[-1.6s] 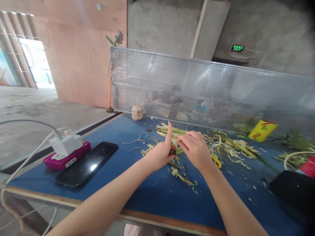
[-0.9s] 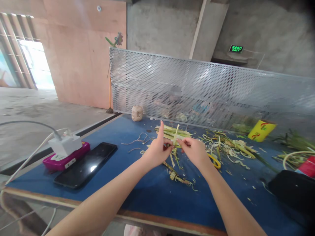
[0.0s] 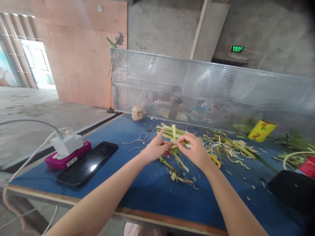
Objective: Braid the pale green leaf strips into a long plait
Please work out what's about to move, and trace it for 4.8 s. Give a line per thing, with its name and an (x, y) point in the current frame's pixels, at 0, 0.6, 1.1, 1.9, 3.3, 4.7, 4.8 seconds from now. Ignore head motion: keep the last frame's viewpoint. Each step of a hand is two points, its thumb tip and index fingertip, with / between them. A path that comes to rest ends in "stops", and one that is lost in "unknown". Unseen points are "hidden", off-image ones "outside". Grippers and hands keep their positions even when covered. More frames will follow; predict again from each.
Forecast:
pale green leaf braid: (175, 144) (174, 149) (175, 145) (183, 141) (172, 141) (172, 146) (172, 146)
left hand: (174, 144)/(164, 130) (173, 154)/(170, 129) (174, 151)/(168, 122) (167, 148)/(159, 124) (171, 139)/(157, 116) (173, 139)/(155, 118) (171, 140)/(157, 116)
right hand: (178, 143)/(179, 147) (175, 147)/(177, 150) (173, 149)/(173, 140) (182, 140)/(184, 142) (171, 146)/(174, 152) (173, 139)/(170, 143) (171, 141)/(170, 144)

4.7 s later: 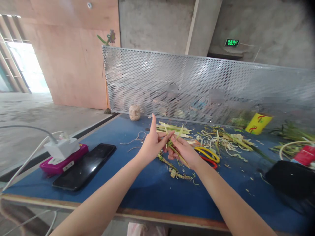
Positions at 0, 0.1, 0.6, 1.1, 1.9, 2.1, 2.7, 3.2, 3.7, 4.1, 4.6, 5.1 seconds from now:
pale green leaf braid: (170, 144) (170, 144) (170, 145) (170, 142) (176, 137) (177, 137) (178, 140) (172, 142) (171, 139) (171, 138) (175, 141) (177, 142)
left hand: (170, 137)/(152, 116) (169, 138)/(154, 114) (167, 130)/(149, 122) (171, 138)/(150, 117) (173, 142)/(160, 125) (175, 146)/(161, 125) (180, 156)/(170, 134) (169, 137)/(152, 120) (169, 133)/(151, 126) (171, 138)/(152, 124) (176, 144)/(163, 122) (176, 147)/(162, 122)
right hand: (170, 137)/(168, 141) (168, 139)/(168, 142) (165, 146)/(165, 151) (166, 144)/(164, 155) (174, 136)/(175, 139) (175, 134)/(176, 137) (179, 132)/(177, 139) (169, 140)/(172, 148) (172, 137)/(165, 132) (172, 138)/(168, 133) (178, 133)/(176, 139) (178, 132)/(175, 137)

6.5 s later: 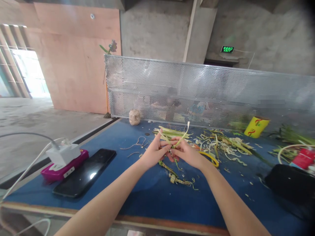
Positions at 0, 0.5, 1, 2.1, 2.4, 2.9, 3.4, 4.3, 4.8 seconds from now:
pale green leaf braid: (173, 146) (172, 145) (169, 145) (174, 145) (172, 145) (172, 144) (175, 146) (173, 147) (162, 146)
left hand: (173, 145)/(162, 127) (171, 143)/(153, 122) (168, 141)/(151, 121) (176, 154)/(169, 139) (172, 151)/(160, 128) (172, 147)/(149, 123) (175, 150)/(166, 126) (173, 146)/(169, 133) (162, 134)/(164, 133)
right hand: (172, 150)/(171, 141) (168, 147)/(171, 153) (168, 147)/(166, 149) (175, 139)/(170, 143) (172, 142)/(164, 141) (174, 141)/(168, 137) (178, 138)/(176, 142) (180, 137)/(178, 142) (167, 160)/(160, 155)

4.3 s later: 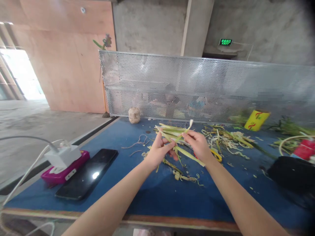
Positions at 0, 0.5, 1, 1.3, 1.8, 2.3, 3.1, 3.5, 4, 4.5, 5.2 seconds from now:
pale green leaf braid: (176, 144) (165, 143) (170, 142) (172, 141) (173, 143) (172, 143) (168, 143) (176, 144) (169, 142) (175, 145) (174, 142)
left hand: (177, 143)/(171, 130) (164, 132)/(166, 130) (172, 141)/(157, 128) (172, 144)/(160, 123) (170, 147)/(164, 124) (169, 147)/(165, 124) (165, 145)/(154, 124) (175, 150)/(170, 126) (168, 145)/(153, 123) (176, 158)/(173, 129) (173, 147)/(158, 129)
right hand: (183, 134)/(181, 138) (171, 158)/(163, 153) (173, 147)/(170, 148) (175, 140)/(175, 141) (173, 142)/(173, 143) (172, 143)/(174, 143) (174, 149)/(173, 152) (178, 143)/(176, 144) (179, 143)/(178, 130) (180, 143)/(172, 134) (179, 139)/(179, 137)

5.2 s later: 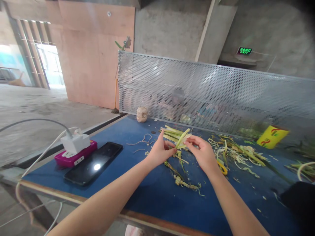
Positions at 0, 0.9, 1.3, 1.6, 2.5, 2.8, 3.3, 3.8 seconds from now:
left hand: (177, 150)/(163, 130) (178, 155)/(173, 131) (178, 153)/(172, 129) (177, 155)/(173, 130) (175, 151)/(173, 128) (176, 153)/(173, 129) (175, 152)/(175, 129) (175, 145)/(170, 125)
right hand: (184, 143)/(184, 141) (181, 149)/(172, 145) (182, 150)/(175, 147) (180, 151)/(173, 150) (182, 150)/(174, 146) (183, 150)/(178, 152) (183, 150)/(179, 151) (181, 146)/(187, 136)

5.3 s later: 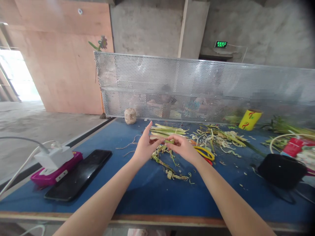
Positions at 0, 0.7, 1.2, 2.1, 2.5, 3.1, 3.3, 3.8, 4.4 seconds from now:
left hand: (163, 138)/(151, 122) (170, 151)/(156, 131) (168, 145)/(148, 121) (165, 141)/(152, 122) (167, 142)/(160, 125) (165, 140)/(157, 123) (164, 140)/(156, 123) (168, 148)/(156, 129) (163, 139)/(150, 124)
right hand: (165, 144)/(166, 143) (170, 138)/(171, 137) (170, 137)/(167, 137) (172, 139)/(172, 126) (169, 145)/(170, 150) (168, 144)/(164, 142) (164, 146)/(162, 146) (166, 140)/(166, 141) (161, 146)/(162, 154)

